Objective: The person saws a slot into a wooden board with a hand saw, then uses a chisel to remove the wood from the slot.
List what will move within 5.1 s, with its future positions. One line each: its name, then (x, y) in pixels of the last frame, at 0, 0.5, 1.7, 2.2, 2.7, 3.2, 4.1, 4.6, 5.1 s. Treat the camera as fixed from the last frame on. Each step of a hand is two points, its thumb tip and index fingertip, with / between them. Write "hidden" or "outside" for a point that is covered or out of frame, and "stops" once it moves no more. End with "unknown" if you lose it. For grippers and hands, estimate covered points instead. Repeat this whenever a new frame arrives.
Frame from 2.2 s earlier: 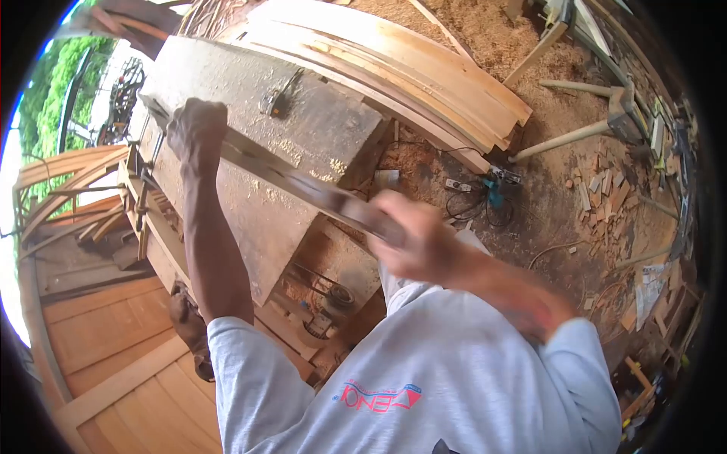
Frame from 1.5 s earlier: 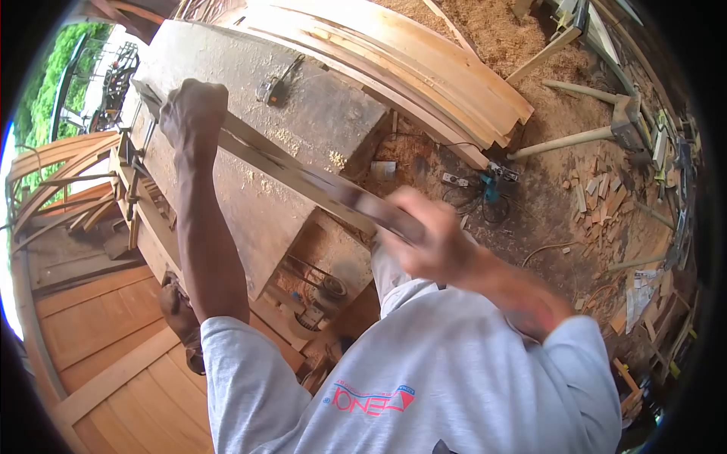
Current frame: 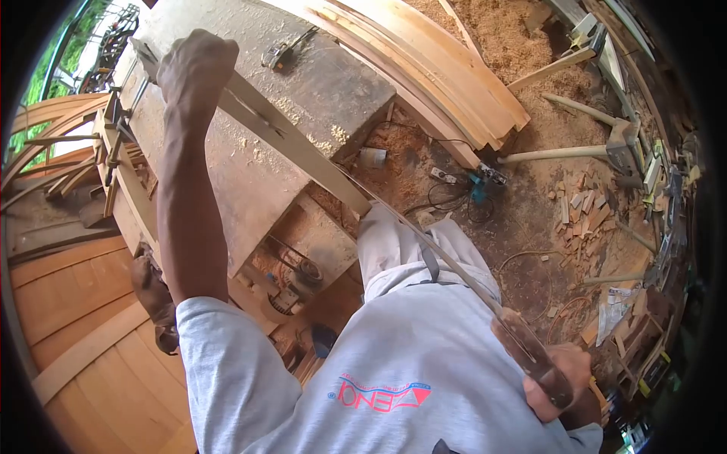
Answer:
hand saw with wooden handle: (463, 278) (436, 222) (270, 123) (433, 271) (433, 280) (304, 146) (301, 125) (443, 247) (443, 250)
narrow slotted wooden board: (284, 138) (292, 139) (265, 120) (293, 140) (288, 137) (268, 117) (281, 120) (292, 127) (291, 133)
left hand: (221, 43)/(210, 58) (224, 39)/(213, 53) (213, 45)/(203, 57) (214, 45)/(204, 59) (217, 45)/(205, 58) (221, 41)/(214, 56) (231, 40)/(219, 55) (235, 35)/(227, 51) (218, 42)/(209, 55)
right hand: (533, 379)/(536, 367) (482, 288)/(488, 283) (317, 172)/(320, 168) (521, 378)/(538, 365) (505, 376)/(523, 365) (343, 201)/(343, 191) (332, 168)/(330, 161) (502, 331)/(506, 320) (492, 318)/(499, 319)

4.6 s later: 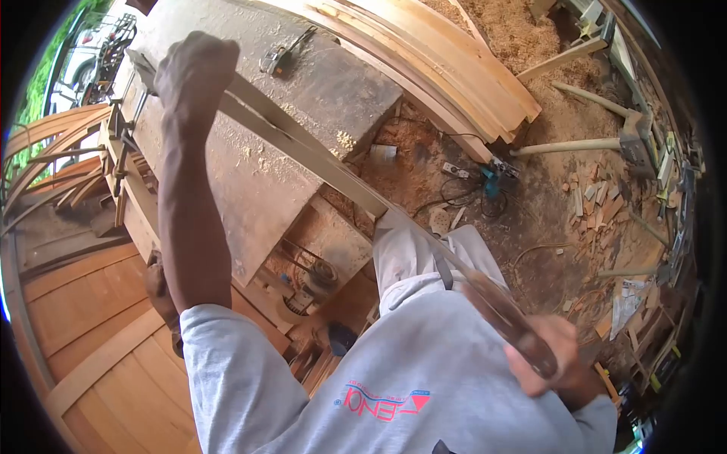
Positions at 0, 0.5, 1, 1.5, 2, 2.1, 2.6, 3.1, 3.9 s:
hand saw with wooden handle: (454, 264) (455, 265) (284, 143) (397, 212) (475, 285) (463, 289) (422, 225) (451, 276) (515, 303)
narrow slotted wooden board: (293, 142) (293, 147) (275, 131) (297, 141) (295, 142) (293, 141) (299, 136) (298, 130) (296, 153)
left hand: (222, 49)/(217, 66) (206, 58)/(199, 71) (212, 59)/(204, 69) (223, 42)/(211, 55) (228, 44)/(219, 53) (228, 41)/(220, 49) (220, 36)/(211, 49) (230, 33)/(221, 46) (209, 65)/(199, 73)
right hand: (512, 351)/(516, 340) (503, 334)/(510, 335) (324, 192)/(329, 187) (444, 278)/(444, 276) (531, 388)/(538, 381) (509, 385)/(512, 371) (470, 307)/(477, 303) (499, 377)/(519, 374) (569, 409)/(582, 385)

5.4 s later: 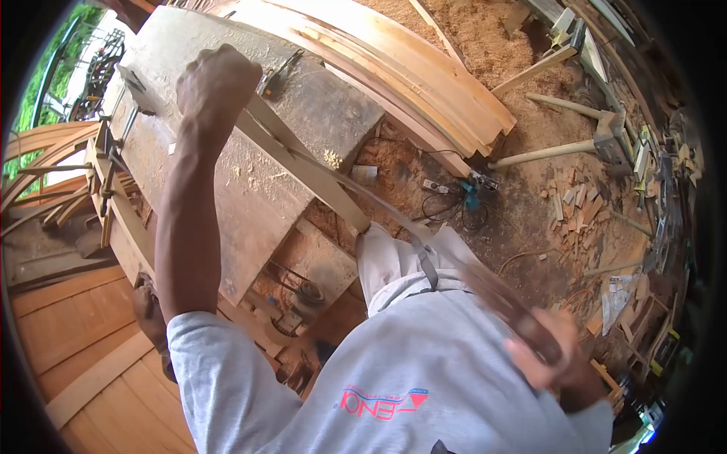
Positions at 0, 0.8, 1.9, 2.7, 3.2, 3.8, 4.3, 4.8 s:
hand saw with wooden handle: (443, 252) (412, 262) (452, 291) (303, 179) (287, 197) (399, 255) (414, 263) (298, 195)
narrow slotted wooden board: (293, 157) (279, 166) (282, 184) (276, 175) (262, 176) (265, 186) (270, 184) (266, 171)
left hand: (243, 66)/(233, 73) (204, 78)/(198, 88) (206, 89)/(198, 98) (215, 92)/(208, 104) (201, 97)/(198, 110) (197, 100)/(186, 110) (204, 99)/(195, 108) (209, 96)/(201, 105)
right hand: (513, 344)/(510, 329) (474, 339)/(493, 332) (519, 371)/(534, 362) (327, 216)/(325, 205) (306, 230)/(306, 218) (479, 354)/(483, 345) (491, 351)/(501, 350) (327, 228)/(332, 226)

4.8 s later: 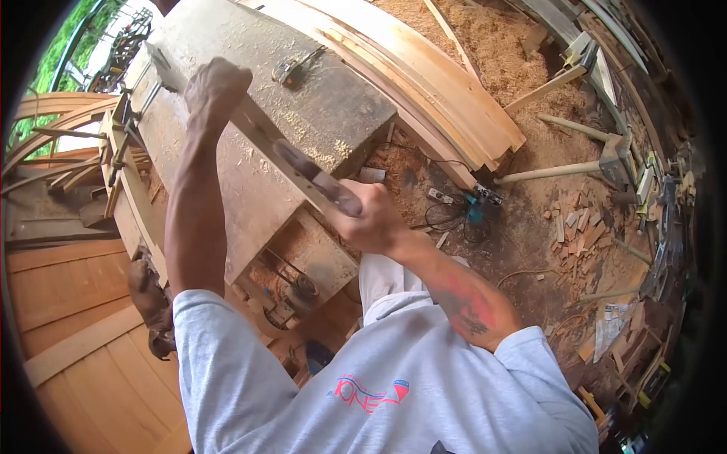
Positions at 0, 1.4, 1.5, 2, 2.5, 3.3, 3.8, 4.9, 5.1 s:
hand saw with wooden handle: (307, 169) (279, 155) (310, 164) (325, 179) (452, 304) (409, 295) (403, 271) (499, 272) (593, 258)
narrow slotted wooden board: (278, 150) (270, 146) (284, 145) (288, 148) (296, 159) (294, 161) (296, 162) (288, 157) (288, 156)
left hand: (236, 72)/(227, 80) (228, 67)/(220, 75) (234, 63)/(222, 73) (239, 63)/(229, 75) (238, 61)/(225, 74) (225, 66)/(212, 71) (229, 61)/(218, 70) (225, 62)/(215, 67) (231, 48)/(218, 63)
right hand: (330, 204)/(335, 203) (311, 185)/(313, 185) (339, 206)/(345, 206) (354, 221)/(358, 218) (535, 411)/(530, 391) (493, 392)/(484, 382) (453, 346)/(461, 340) (584, 407)/(602, 393) (601, 398)/(611, 381)

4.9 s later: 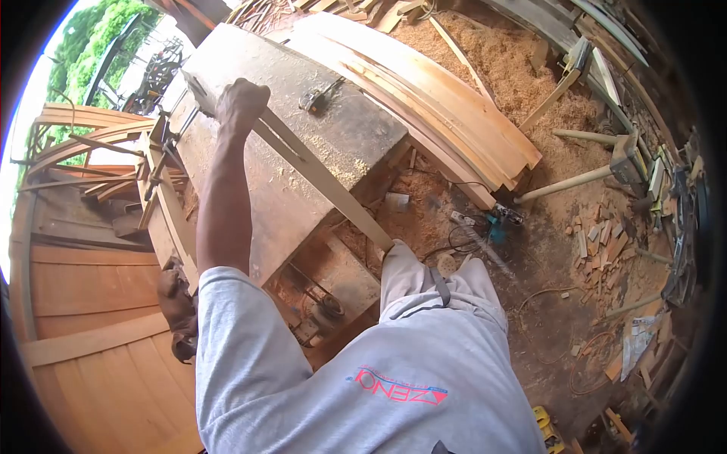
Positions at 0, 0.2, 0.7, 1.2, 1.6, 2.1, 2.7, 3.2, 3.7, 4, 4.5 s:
hand saw with wooden handle: (500, 263) (595, 244) (566, 233) (565, 189) (581, 187) (512, 171) (508, 188) (515, 149) (518, 114) (466, 59) (410, 73)
narrow slotted wooden board: (312, 170) (313, 171) (309, 171) (307, 166) (269, 202) (282, 198) (275, 197) (270, 187) (168, 140) (145, 153) (148, 140)
left hand: (259, 89)/(250, 94) (263, 78)/(252, 90) (303, 132)/(281, 138) (319, 189)/(305, 177) (262, 212)/(265, 198) (243, 203)/(231, 231) (234, 195)/(235, 218) (317, 187)/(316, 165) (185, 88)/(162, 96) (75, 125)/(83, 128) (40, 110)/(48, 103)
right hand: (599, 398)/(618, 381) (619, 389)/(629, 372) (619, 331)/(627, 306) (633, 296)/(638, 283) (623, 288)/(627, 283) (623, 311)/(643, 262) (612, 324)/(639, 278) (619, 291)/(637, 242) (607, 251)/(610, 233) (584, 246)/(585, 229) (600, 281)/(604, 265)

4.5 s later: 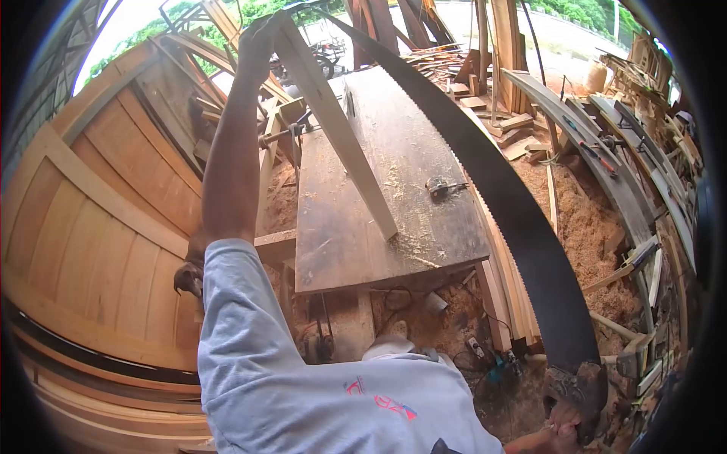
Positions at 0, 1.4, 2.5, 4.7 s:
hand saw with wooden handle: (528, 221) (519, 251) (555, 179) (472, 104)
narrow slotted wooden board: (335, 127) (367, 128) (348, 124) (384, 128)
left hand: (278, 13)/(282, 16) outside outside outside
right hand: (570, 408)/(578, 399) (569, 410)/(579, 405) (635, 383)/(653, 353) (523, 173)/(507, 163)

